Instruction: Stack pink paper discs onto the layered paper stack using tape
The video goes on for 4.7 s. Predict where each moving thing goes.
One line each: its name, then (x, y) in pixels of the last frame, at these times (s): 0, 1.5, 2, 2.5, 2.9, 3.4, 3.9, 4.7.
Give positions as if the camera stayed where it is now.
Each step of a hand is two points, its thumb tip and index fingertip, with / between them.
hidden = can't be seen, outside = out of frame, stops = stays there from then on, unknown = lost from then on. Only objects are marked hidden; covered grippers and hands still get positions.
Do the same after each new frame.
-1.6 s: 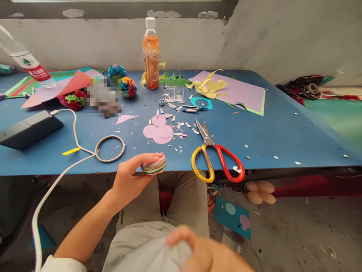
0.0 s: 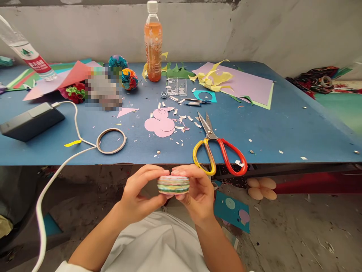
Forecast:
round layered paper stack with pink top: (173, 184) (173, 179) (172, 186) (169, 178) (156, 148) (151, 140) stops
left hand: (168, 191)/(169, 172) (168, 189)/(169, 173) (164, 195)/(163, 177) (167, 188)/(163, 174) (157, 140)/(158, 134) (158, 141)/(157, 142) (163, 140)/(159, 141) (164, 140)/(160, 140)
right hand: (175, 191)/(180, 174) (185, 185)/(178, 165) (178, 200)/(179, 174) (170, 186)/(176, 172) (166, 156)/(162, 142) (175, 150)/(172, 144) (177, 153)/(174, 148) (178, 153)/(173, 148)

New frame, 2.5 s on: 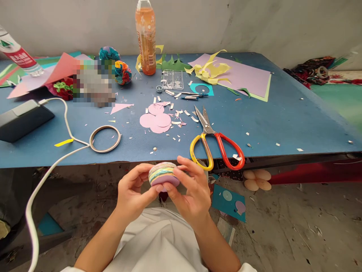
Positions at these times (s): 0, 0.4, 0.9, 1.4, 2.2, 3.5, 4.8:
round layered paper stack with pink top: (164, 175) (151, 145) (145, 136) stops
thin white tape roll: (105, 139) (105, 139) (105, 139) (105, 139) (105, 139) (129, 172) (130, 154)
scissors with red and yellow handles: (212, 137) (212, 137) (212, 137) (212, 137) (212, 137) (212, 137) (223, 164)
left hand: (164, 185)/(160, 171) (153, 136)/(153, 130) (154, 137)/(153, 138) (159, 136)/(155, 138) (159, 135)/(156, 136) (137, 187)/(143, 188) (125, 174)/(135, 175)
right hand: (167, 183)/(172, 169) (162, 152)/(157, 138) (171, 146)/(168, 140) (174, 149)/(170, 143) (175, 149)/(170, 144) (158, 166)/(153, 162) (218, 181)/(212, 161)

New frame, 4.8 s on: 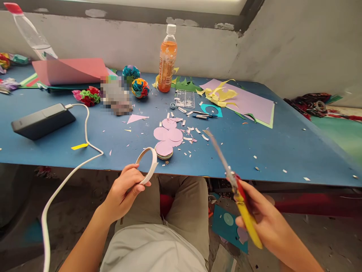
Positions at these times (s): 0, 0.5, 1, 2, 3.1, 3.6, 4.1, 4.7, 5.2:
thin white tape roll: (146, 166) (151, 171) (153, 172) (155, 174) (158, 178) (158, 178) (158, 178) (148, 172) (125, 152)
scissors with red and yellow handles: (236, 187) (211, 194) (201, 188) (206, 189) (214, 201) (215, 201) (211, 198) (211, 181) (197, 181)
left hand: (142, 186)/(149, 187) (142, 190)/(149, 192) (140, 191)/(148, 194) (143, 190)/(150, 192) (149, 197)/(154, 197) (148, 200)/(155, 199) (149, 201)/(155, 201) (140, 185)/(146, 186) (156, 170)/(159, 161)
right hand: (230, 204)/(223, 182) (215, 212)/(210, 185) (206, 200)/(206, 180) (217, 194)/(216, 189) (230, 209)/(220, 192) (229, 208)/(221, 192) (227, 204)/(216, 191) (219, 183)/(220, 180) (204, 181)/(210, 176)

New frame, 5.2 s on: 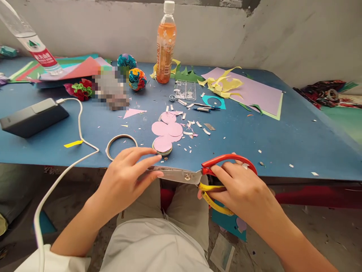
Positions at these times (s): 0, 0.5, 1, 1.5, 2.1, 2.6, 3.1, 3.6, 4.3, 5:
scissors with red and yellow handles: (198, 178) (204, 158) (211, 143) stops
small piece of white tape: (162, 162) (152, 163) (166, 165) (182, 182) (177, 172) (174, 151) (168, 149) (167, 148) hidden hidden
left hand: (153, 167)/(156, 158) (150, 163)/(154, 163) (167, 168)/(162, 152) (171, 189)/(178, 185) (165, 174)/(171, 167) (169, 146)/(169, 147) stops
right hand: (205, 178)/(212, 172) (205, 165)/(216, 158) (234, 149)/(233, 145) (185, 181)/(183, 182) (183, 172)/(180, 175) (176, 149)/(176, 153) (171, 148)/(171, 152) (169, 146)/(170, 151) (171, 145)/(168, 148) (170, 142)/(171, 138)

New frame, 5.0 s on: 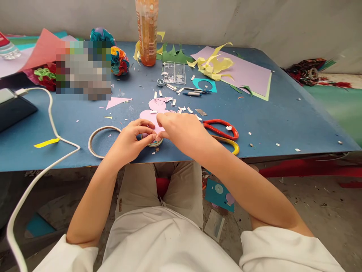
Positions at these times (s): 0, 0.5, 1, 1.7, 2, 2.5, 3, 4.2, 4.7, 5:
small piece of white tape: hidden (163, 133) (165, 139) (171, 135) (161, 141) (160, 141) hidden (160, 139) stops
left hand: (157, 134)/(158, 138) (158, 134)/(158, 137) (161, 140)/(162, 137) (162, 144)/(166, 138) (159, 139)/(157, 139) (157, 138)/(156, 141) stops
right hand: (161, 130)/(161, 126) (168, 135)/(162, 134) (169, 142)/(161, 140) (175, 135)/(170, 139) (166, 143)/(163, 143) (165, 141)/(161, 140) (171, 137)/(168, 143) (169, 140)/(172, 143) (167, 137)/(168, 144) (163, 137)/(165, 141)

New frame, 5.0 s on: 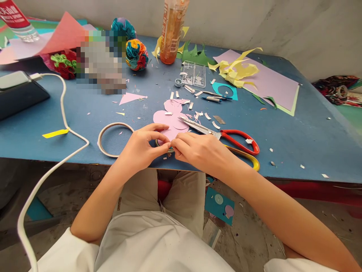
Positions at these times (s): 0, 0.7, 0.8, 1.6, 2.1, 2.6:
right hand: (179, 144)/(179, 148) (177, 144)/(176, 147) (178, 144)/(176, 147) (177, 146)/(175, 148) (186, 146)/(183, 149) (187, 145)/(185, 148)

